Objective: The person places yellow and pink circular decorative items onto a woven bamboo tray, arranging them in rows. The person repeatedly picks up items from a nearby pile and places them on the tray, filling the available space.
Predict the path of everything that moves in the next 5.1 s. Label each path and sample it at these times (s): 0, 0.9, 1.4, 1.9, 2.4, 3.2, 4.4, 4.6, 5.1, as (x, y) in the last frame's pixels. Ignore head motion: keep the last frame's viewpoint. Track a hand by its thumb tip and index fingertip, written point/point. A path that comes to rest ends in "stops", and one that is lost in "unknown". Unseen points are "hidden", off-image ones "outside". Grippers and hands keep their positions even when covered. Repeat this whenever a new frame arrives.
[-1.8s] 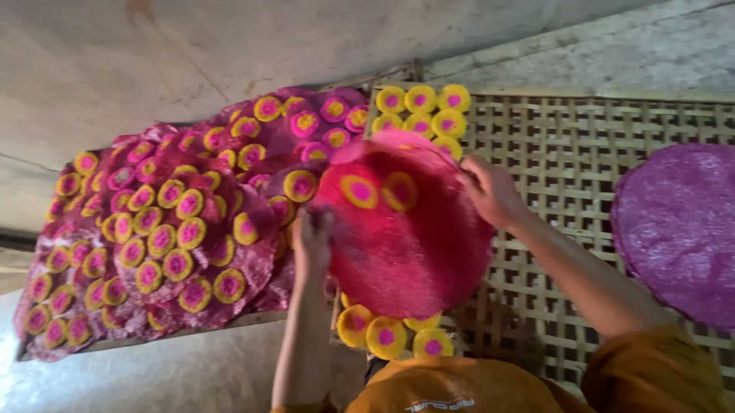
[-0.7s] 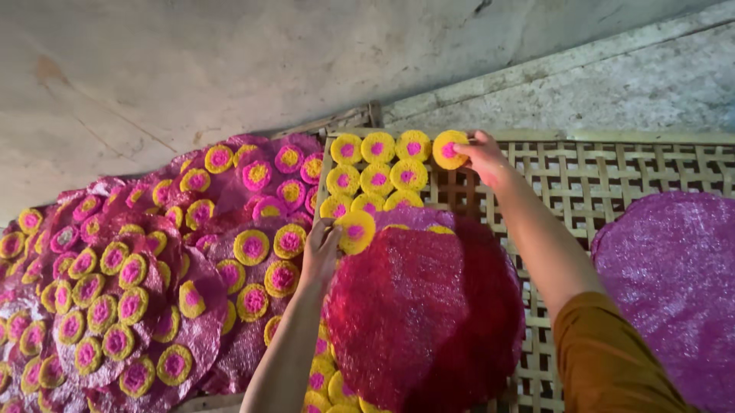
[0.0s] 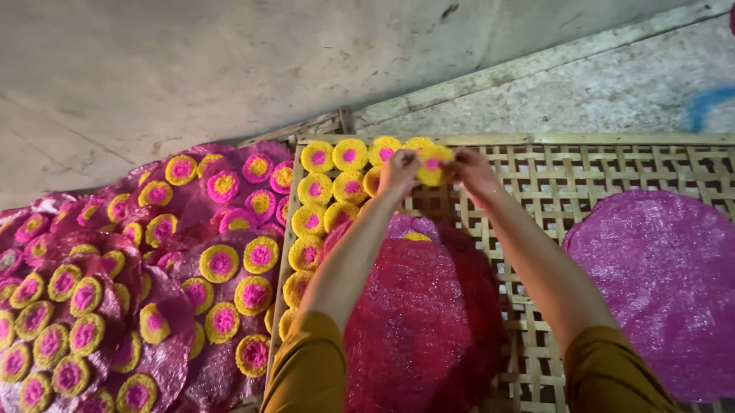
red round mesh sheet: (411, 327) (411, 314) (481, 263) (643, 312) stops
yellow disc with pink centre: (433, 165) (460, 168) stops
yellow disc with pink centre: hidden hidden hidden (432, 227) (486, 210) (491, 172) stops
yellow disc with pink centre: hidden hidden hidden (472, 287) (472, 287) (472, 287) (463, 299) (458, 283) (445, 292)
yellow disc with pink centre: hidden hidden (360, 262) (383, 230) (382, 261) (382, 261) (382, 261) (380, 258) (371, 262)
left hand: (422, 156)/(420, 152) (366, 264)/(348, 230) (334, 296)/(326, 279) (425, 234)/(407, 208) (477, 216)/(462, 202) outside (421, 367)/(402, 342) (383, 268)/(359, 259) (371, 255)/(357, 249)
right hand: (441, 161)/(442, 161) (439, 319)/(437, 278) (581, 267)/(586, 265) (569, 271)/(574, 243) (506, 209)/(503, 197) (456, 258)/(454, 248) (452, 318)/(455, 309) (451, 291)/(452, 286) (427, 322)/(429, 297)

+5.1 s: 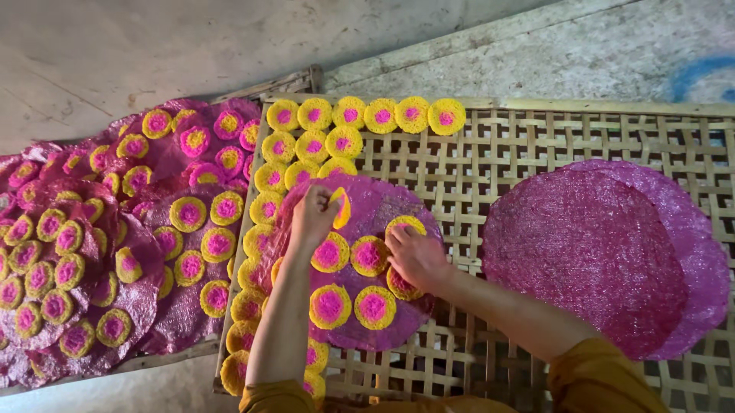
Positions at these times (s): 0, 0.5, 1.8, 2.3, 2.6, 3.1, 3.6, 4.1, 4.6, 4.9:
yellow disc with pink centre: (404, 232) (435, 200) (487, 108) stops
yellow disc with pink centre: (340, 208) (354, 191) (510, 110) (512, 108) (510, 110) (527, 107) stops
yellow disc with pink centre: (369, 255) (369, 255) (369, 255) (369, 255) (375, 247) (425, 189) (380, 145) (384, 137) stops
yellow disc with pink centre: (328, 252) (328, 252) (328, 252) (328, 252) (328, 252) (351, 240) (350, 247) (407, 195) (408, 143) (417, 134)
yellow disc with pink centre: (405, 280) (405, 280) (405, 280) (405, 280) (405, 280) (405, 280) (405, 280) (405, 280) (425, 275) (434, 204)
left hand: (340, 202)/(328, 196) (349, 186)/(341, 181) (424, 205)/(417, 189) (368, 255)/(359, 235) (371, 249)/(367, 233) (375, 225)/(362, 211) (347, 252)/(332, 237) (393, 240)/(382, 227) (422, 273)/(416, 262) (426, 201)/(428, 195)
right hand: (389, 263)/(392, 240) (438, 191)/(443, 178) (512, 102)/(511, 90) (512, 101)/(516, 89) (511, 109)/(525, 85) (425, 181)/(418, 174) (379, 144)/(377, 118) (412, 185)/(407, 184) (411, 140)/(415, 118) (447, 168)/(443, 165)

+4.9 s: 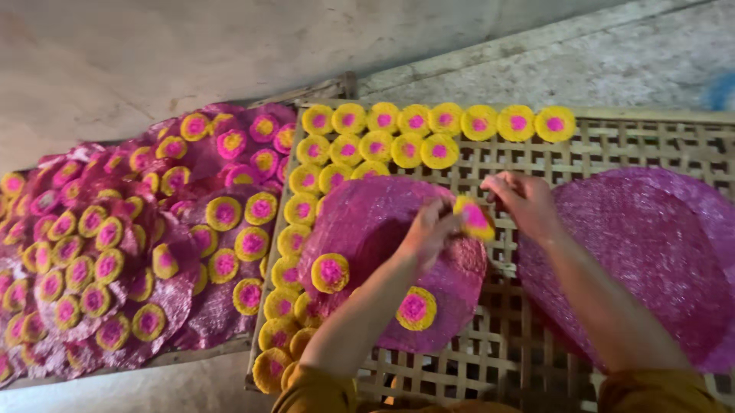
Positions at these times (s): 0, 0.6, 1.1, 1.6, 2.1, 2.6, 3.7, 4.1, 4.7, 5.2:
purple round mesh sheet: (394, 264) (394, 264) (394, 264) (394, 264) (394, 264) (394, 264) (430, 230) (439, 276) stops
yellow disc with pink centre: (473, 218) (476, 158) (485, 137) stops
yellow disc with pink centre: (415, 307) (415, 307) (420, 310) (448, 275) (516, 146) hidden (516, 136) stops
yellow disc with pink centre: (373, 307) (379, 308) (384, 309) (378, 321) (462, 178) (559, 134) stops
yellow disc with pink centre: (331, 273) (331, 273) (331, 273) (331, 273) (331, 273) (331, 273) (372, 263) (392, 307) (432, 219) (422, 178)
left hand: (465, 215)/(466, 208) (459, 158)/(455, 151) (397, 295)/(403, 264) (369, 332)/(374, 311) (458, 176)/(449, 160) (550, 125)/(549, 116) (380, 263)/(369, 239) (400, 303)/(390, 286) (399, 188)/(400, 177) (407, 175)/(406, 167)
right hand: (487, 182)/(481, 179) (481, 158)/(485, 142) (422, 322)/(418, 299) (462, 273)/(460, 273) (523, 140)/(533, 128) (564, 132)/(561, 128) (419, 266)/(416, 244) (423, 292)/(419, 309) (426, 214)/(437, 196) (427, 172)/(432, 148)

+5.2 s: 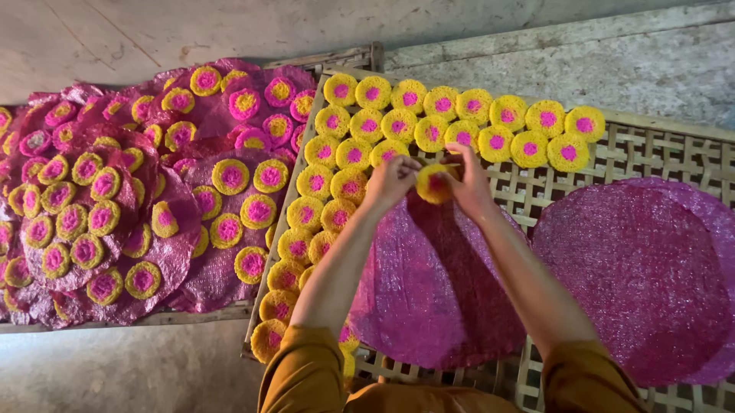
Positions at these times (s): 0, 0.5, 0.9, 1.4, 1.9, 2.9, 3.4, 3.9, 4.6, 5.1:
purple round mesh sheet: (438, 278) (438, 278) (438, 278) (438, 278) (446, 264) (600, 224) (626, 230) hidden hidden hidden
stack of purple mesh sheets: (672, 280) (672, 280) (672, 280) (672, 280) (672, 280) (672, 280) (632, 238) hidden hidden hidden
woven bamboo tray: (546, 258) (546, 258) (546, 258) (546, 258) (546, 258) (546, 258) (546, 258) (546, 258) (549, 234) (526, 237)
yellow disc with pink centre: (435, 184) (426, 176) (424, 179) (424, 170) (449, 162) stops
left hand: (419, 178)/(418, 169) (413, 174)/(409, 166) (416, 172)/(414, 161) (414, 162)/(403, 150) (368, 256)/(362, 237) (440, 313)/(433, 297) (437, 320)/(431, 304) (346, 343)/(334, 329) (273, 287)/(266, 277) (332, 218)/(337, 192)
right hand: (440, 177)/(448, 153) (431, 168)/(438, 149) (428, 167)/(433, 150) (433, 157)/(444, 141) (512, 224)/(523, 219) (680, 228)/(729, 228) (710, 238)/(725, 232) unknown

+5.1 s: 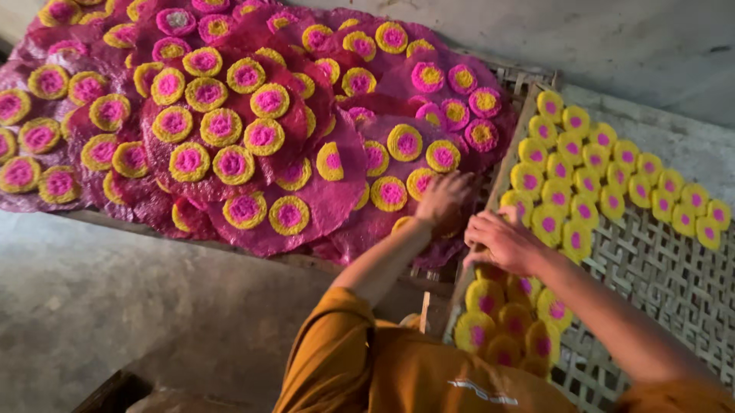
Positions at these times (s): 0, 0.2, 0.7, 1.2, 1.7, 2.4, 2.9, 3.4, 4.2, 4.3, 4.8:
woven bamboo tray: (649, 287) (656, 285) (678, 294) (649, 293) (667, 306) stops
pink round mesh sheet: (450, 98) (450, 98) (472, 100) (501, 107) (509, 109) (586, 175) (594, 172) (593, 221) (528, 288) (528, 288) (552, 286)
mauve round mesh sheet: (388, 193) (388, 193) (388, 193) (451, 197) (471, 201) stops
pink disc with yellow centre: (462, 78) (462, 78) (462, 78) (462, 78) (462, 78) (592, 168) (613, 186) (632, 195) (653, 236) (682, 239) outside
pink disc with yellow centre: hidden hidden hidden hidden hidden hidden hidden (591, 217) (540, 285) (540, 285) (557, 282)
pink disc with yellow centre: hidden hidden hidden hidden hidden hidden hidden (608, 248) (567, 320) (567, 320) (569, 313)
pink disc with yellow centre: hidden hidden hidden hidden hidden hidden hidden (573, 246) (527, 331) (527, 331) (536, 327)
pink disc with yellow centre: hidden hidden hidden hidden hidden hidden hidden (541, 230) (489, 326) (489, 326) (502, 322)
left hand: (456, 205)/(474, 181) (485, 208)/(495, 179) (479, 166)/(481, 160) (488, 158)/(493, 145) (387, 232)/(389, 220) (436, 240)/(441, 227) (563, 235)/(574, 223) (575, 273)/(588, 270) (553, 245)/(548, 221) (560, 247)/(555, 230) (498, 242)/(486, 221)
right hand: (465, 266)/(474, 248) (472, 264)/(480, 243) (476, 262)/(483, 249) (467, 268)/(463, 246) (527, 162)/(538, 162) (632, 213)/(623, 215) (622, 225)/(632, 217) (660, 203)/(657, 197) (616, 222)/(636, 209) (624, 230)/(642, 219) (652, 306)/(654, 292)

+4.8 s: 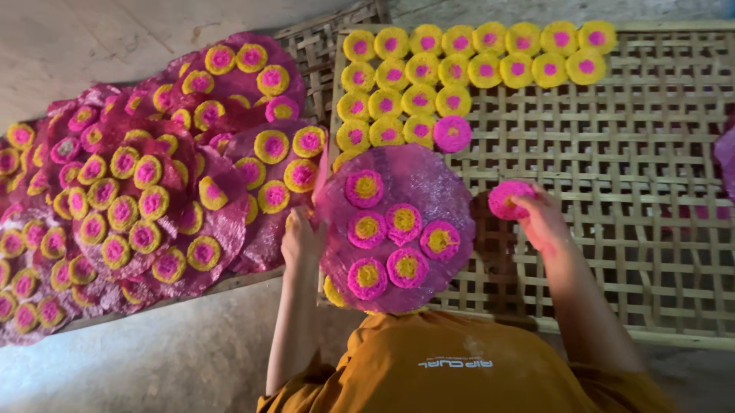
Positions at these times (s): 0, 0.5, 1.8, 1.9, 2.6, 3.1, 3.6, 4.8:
pink round mesh sheet: (395, 227) (342, 191) (363, 195) stops
pink disc with yellow centre: (511, 200) (500, 174) (480, 166) stops
pink disc with yellow centre: (402, 221) (354, 201) (469, 204) (470, 203) (477, 199) stops
pink disc with yellow centre: (439, 240) (381, 215) (388, 218) (388, 218) (438, 269) (475, 235) (477, 236) (467, 244)
pink disc with yellow centre: (407, 267) (342, 233) (357, 236) (357, 236) (357, 236) (357, 236) (362, 233) (462, 283)
pink disc with yellow centre: (366, 278) (303, 232) (328, 236) (328, 236) (328, 236) (328, 236) (328, 236) (319, 239)
left hand: (328, 215)/(308, 203) (259, 160)/(255, 157) (456, 205)/(451, 189) (456, 201)/(451, 184) (443, 273)/(444, 257) (468, 234)/(466, 215) (360, 226)/(348, 213) (337, 240)/(318, 230)
right hand: (515, 197)/(516, 182) (505, 172)/(507, 156) (472, 203)/(478, 180) (471, 196)/(480, 174) (459, 248)/(442, 252) (486, 232)/(490, 216) (484, 230)/(494, 213) (470, 270)/(481, 252)

